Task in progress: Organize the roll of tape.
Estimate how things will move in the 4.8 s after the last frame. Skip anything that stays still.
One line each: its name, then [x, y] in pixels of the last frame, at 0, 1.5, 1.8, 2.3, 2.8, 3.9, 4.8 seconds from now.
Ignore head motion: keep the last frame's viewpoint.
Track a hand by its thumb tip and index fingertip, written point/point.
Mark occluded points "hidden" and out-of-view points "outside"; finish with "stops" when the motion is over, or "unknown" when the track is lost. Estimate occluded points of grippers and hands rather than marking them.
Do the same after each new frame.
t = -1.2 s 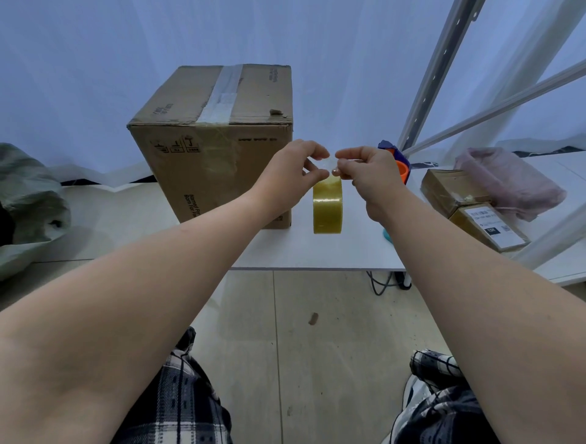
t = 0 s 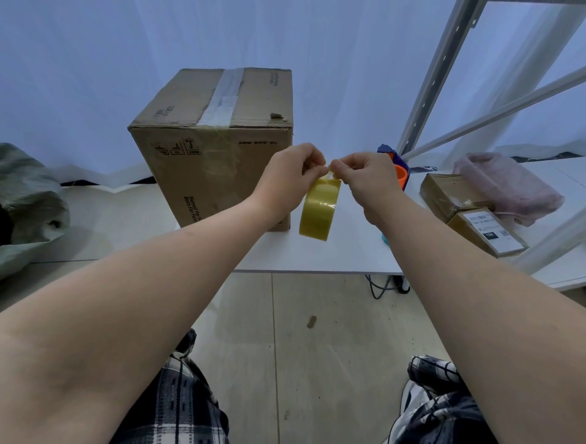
roll of yellowish packing tape: [320, 209] [338, 190] [337, 197] [339, 204] [349, 200] [336, 165] [325, 174]
left hand: [325, 167]/[323, 163] [346, 174]/[341, 164] [347, 177]/[344, 168] [350, 188]/[347, 180] [356, 190]/[357, 174] [320, 176]/[331, 171] [339, 207]/[339, 199]
right hand: [334, 160]/[331, 165] [360, 164]/[357, 164] [367, 178]/[352, 164] [371, 182]/[361, 179] [363, 180]/[365, 188] [372, 182]/[370, 178] [393, 245]/[398, 231]

